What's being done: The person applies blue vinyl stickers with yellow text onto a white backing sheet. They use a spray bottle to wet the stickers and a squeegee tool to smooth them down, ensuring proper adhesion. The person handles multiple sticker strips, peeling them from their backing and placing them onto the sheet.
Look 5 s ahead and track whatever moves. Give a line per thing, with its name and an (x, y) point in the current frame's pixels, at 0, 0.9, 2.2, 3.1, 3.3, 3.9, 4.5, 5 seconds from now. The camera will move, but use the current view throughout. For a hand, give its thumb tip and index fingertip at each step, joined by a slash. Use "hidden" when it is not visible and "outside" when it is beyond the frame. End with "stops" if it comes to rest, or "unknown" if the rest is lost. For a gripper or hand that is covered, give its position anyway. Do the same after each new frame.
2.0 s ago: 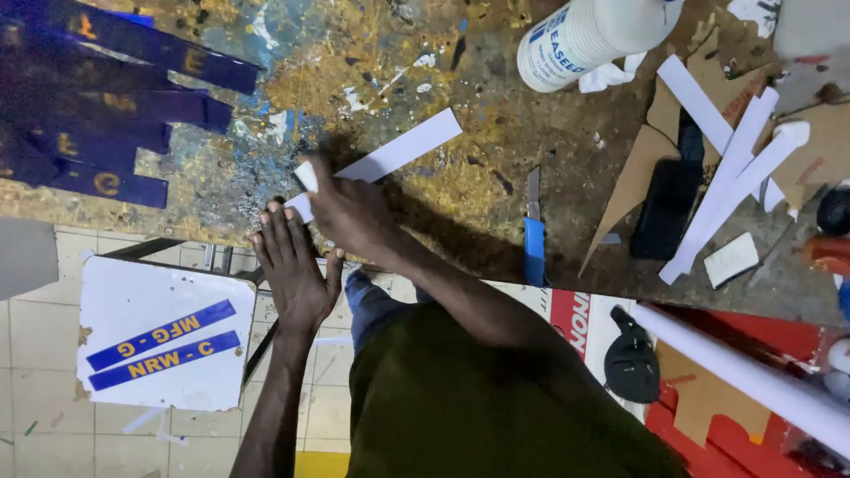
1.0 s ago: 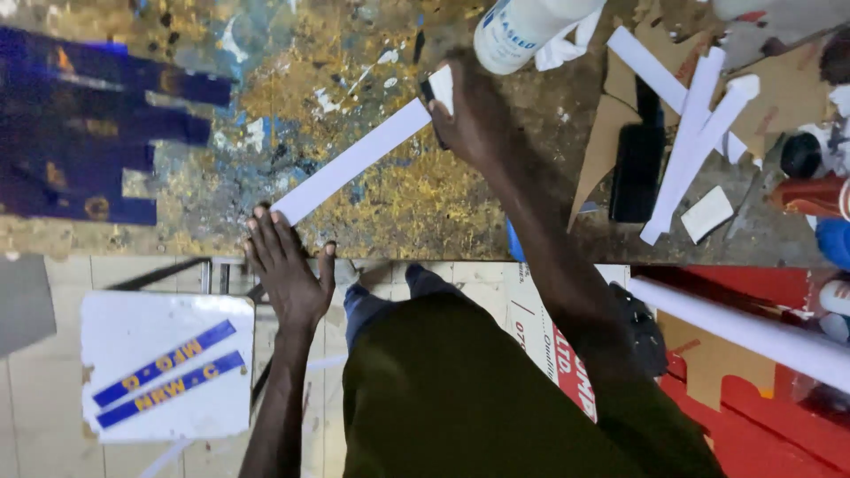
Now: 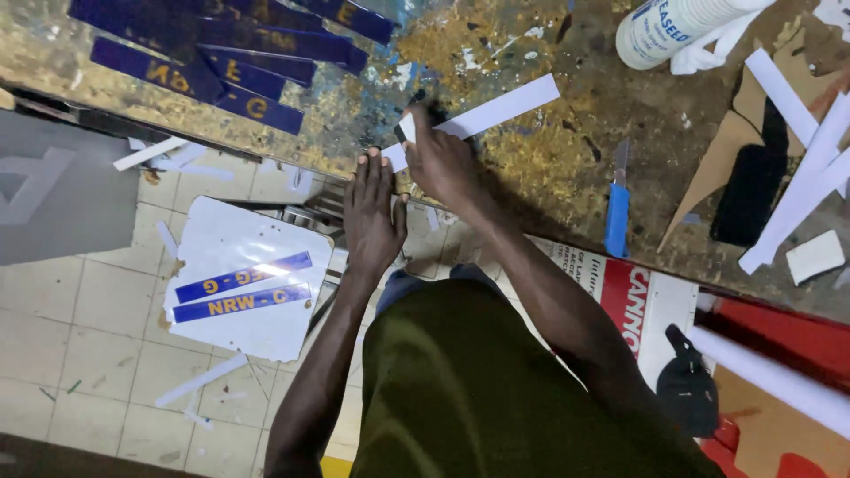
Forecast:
black and white squeegee card: (406, 130) (394, 150) (699, 130) stops
blue NRW - B strip with white back: (470, 123) (471, 126) (527, 120) (499, 126) (500, 127) (558, 63) (450, 81) (383, 108)
blue utility knife: (618, 203) (618, 203) (621, 191) (570, 178) (557, 176) (582, 158) (559, 175) (506, 190)
left hand: (407, 193)/(389, 158) (393, 205)/(368, 165) (573, 195)/(583, 174) (495, 140)/(476, 123) (496, 140)/(477, 118) (535, 107)/(524, 96) (459, 105)/(450, 103) (402, 131)/(398, 125)
right hand: (405, 151)/(405, 119) (380, 158)/(391, 131) (608, 203)/(653, 177) (579, 164)/(571, 150) (568, 160)/(558, 146) (576, 146)/(561, 130) (530, 181)/(530, 161) (477, 193)/(482, 178)

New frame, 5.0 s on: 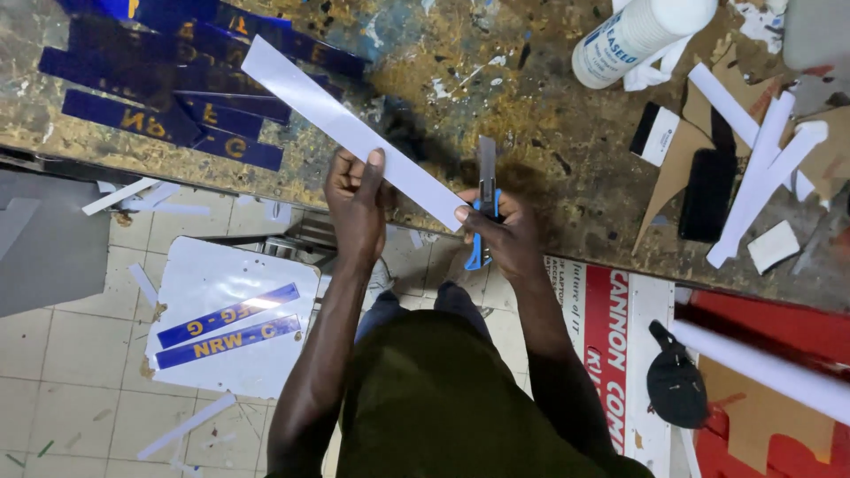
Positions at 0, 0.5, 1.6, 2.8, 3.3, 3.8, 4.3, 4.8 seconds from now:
blue NRW - B strip with white back: (359, 137) (349, 204) (240, 325) (216, 295) stops
blue utility knife: (483, 206) (492, 215) (328, 284) (290, 272) (333, 288) (346, 300) (424, 271) (592, 214)
left hand: (378, 157)/(374, 151) (313, 183)/(309, 172) (219, 348)/(220, 339) (145, 330)/(148, 321) (165, 368)/(154, 354) (327, 321)/(320, 306) (406, 285)/(400, 266) (504, 244)/(509, 221)
right hand: (456, 211)/(460, 196) (461, 227)/(466, 213) (311, 297)/(312, 279) (286, 267)/(276, 270) (327, 290)/(324, 289) (326, 303)/(328, 296) (405, 275)/(401, 263) (576, 211)/(592, 183)

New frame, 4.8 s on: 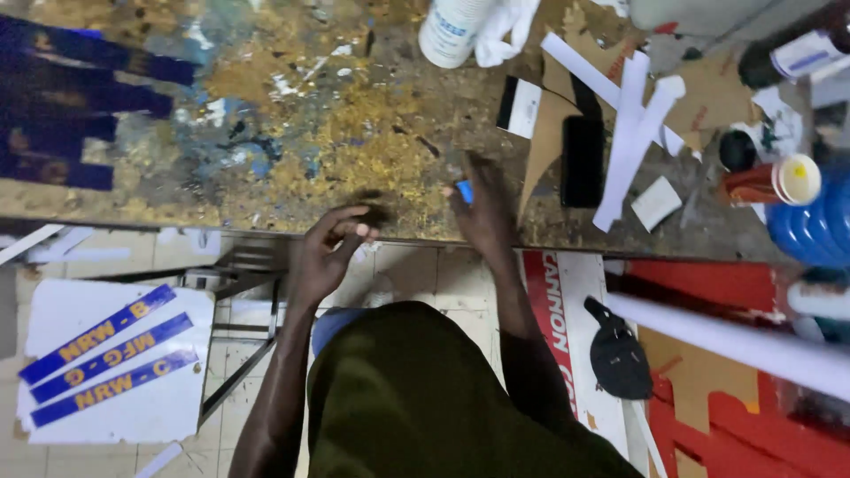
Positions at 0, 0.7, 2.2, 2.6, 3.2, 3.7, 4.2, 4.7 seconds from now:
blue utility knife: (464, 190) (495, 175) stops
blue MFG - A strip with white back: (77, 32) (77, 32) (77, 32) (77, 32) (59, 73) (76, 75) (112, 262) (119, 375)
dark blue NRW - E strip: (109, 57) (109, 57) (59, 47) (67, 76) (64, 82) (50, 88) (50, 88) hidden
left hand: (362, 231)/(364, 207) (164, 168)/(164, 154) (62, 89)/(59, 65) (58, 69)/(49, 51) (29, 66)/(2, 46) (144, 56)/(146, 47) outside/(4, 264) outside/(14, 438)
right hand: (447, 189)/(459, 159) (223, 173)/(210, 149) (100, 70)/(108, 38) (88, 70)/(76, 56) (96, 53)/(99, 37) (195, 73)/(197, 67) (203, 199)/(195, 194) (159, 309)/(160, 301)

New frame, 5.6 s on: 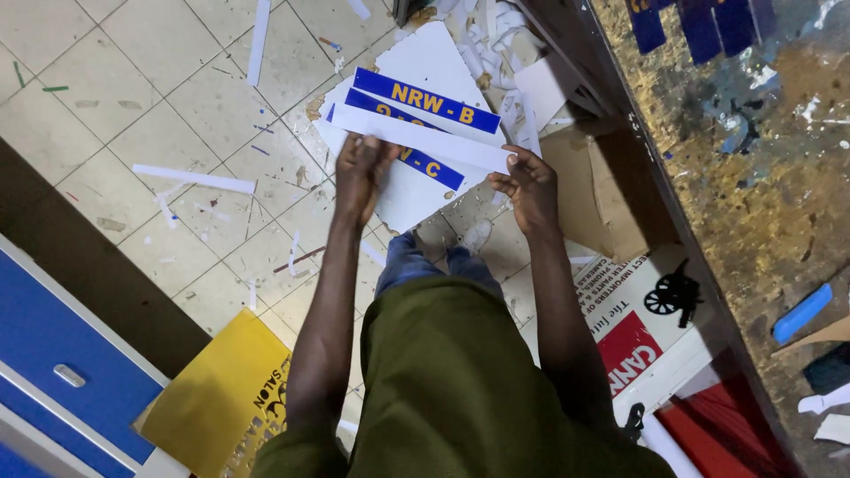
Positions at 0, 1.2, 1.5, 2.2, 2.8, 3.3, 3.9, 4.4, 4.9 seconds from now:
blue MFG - A strip with white back: (422, 139) (398, 176) (384, 174) (385, 171) stops
dark blue NRW - E strip: outside outside outside outside outside outside outside outside (748, 27)
left hand: (372, 136)/(375, 133) (319, 153)/(308, 142) (317, 148)/(306, 136) (313, 139)/(308, 122) (573, 241)/(581, 221) (651, 189)/(663, 161) (738, 32)/(750, 16) (746, 39)/(755, 30) (746, 16)/(719, 2)
right hand: (510, 156)/(504, 146) (466, 204)/(459, 193) (448, 211)/(437, 198) (460, 211)/(444, 197) (512, 213)/(492, 197) (678, 186)/(651, 167) (774, 29)/(786, 7) (754, 41)/outside (759, 133)/(748, 124)

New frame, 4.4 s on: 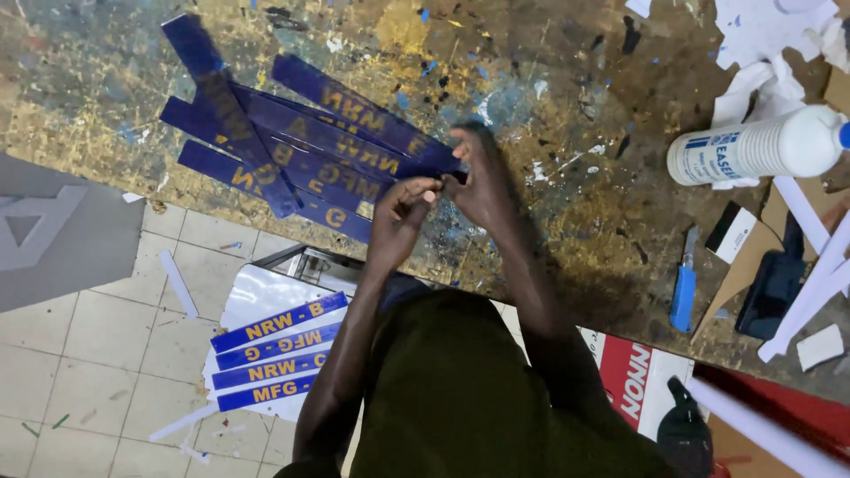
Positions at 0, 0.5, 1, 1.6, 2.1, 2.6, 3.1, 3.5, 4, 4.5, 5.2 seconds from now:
black and white squeegee card: (730, 230) (730, 230) (730, 230) (737, 226) (510, 244) (643, 269) (599, 262) (659, 265) (649, 268) (638, 272) (635, 263)
dark blue NRW - E strip: (369, 117) (426, 187) (535, 247) (576, 275) (566, 257) (573, 260) (570, 267) (573, 267) (583, 269) (580, 262) (566, 255)
left hand: (429, 194)/(432, 180) (408, 190)/(384, 190) (470, 236)/(457, 231) (515, 263)/(484, 233) (508, 300)/(488, 241) (520, 301)/(488, 242) (520, 308)/(485, 246) (518, 303)/(491, 243) (525, 304)/(498, 245) (608, 288)/(615, 262) (610, 291)/(605, 260)
right hand: (444, 176)/(453, 130) (514, 216)/(509, 203) (700, 263)/(697, 262) (725, 232)/(745, 216) (508, 250)/(532, 221) (634, 261)/(670, 243) (589, 260)/(622, 243) (649, 261)/(692, 243) (644, 264)/(675, 245) (632, 267)/(658, 248) (629, 261)/(654, 242)

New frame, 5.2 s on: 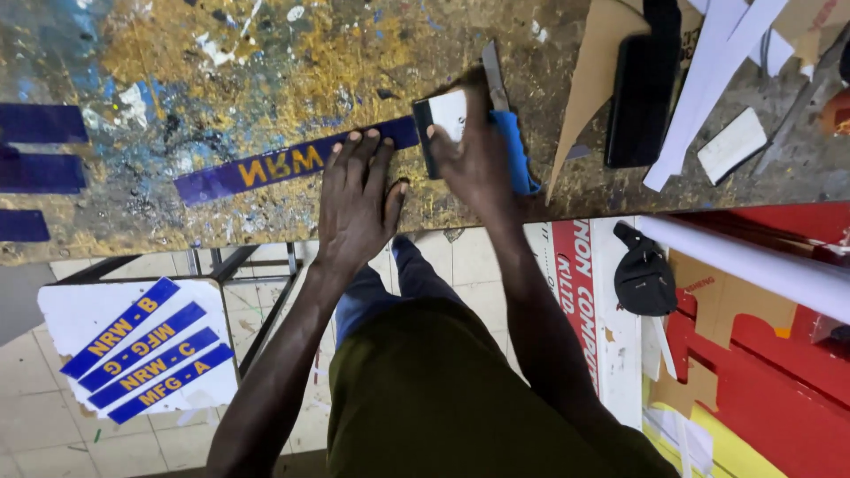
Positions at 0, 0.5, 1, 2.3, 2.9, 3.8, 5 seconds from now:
black and white squeegee card: (442, 129) (440, 127) (427, 137) (215, 175) (186, 216) (280, 303) (383, 167)
dark blue NRW - E strip: (300, 161) (299, 160) (298, 163) (275, 176) (279, 183) stops
left hand: (402, 183)/(389, 142) (402, 183)/(389, 140) (268, 204)/(253, 180) (171, 211)/(187, 202) (148, 272)/(159, 243) outside (399, 198)/(409, 131)
right hand: (433, 129)/(456, 90) (424, 121)/(460, 83) (412, 125)/(432, 87) (205, 175)/(205, 140) (144, 209)/(164, 162) (255, 301)/(270, 254) outside

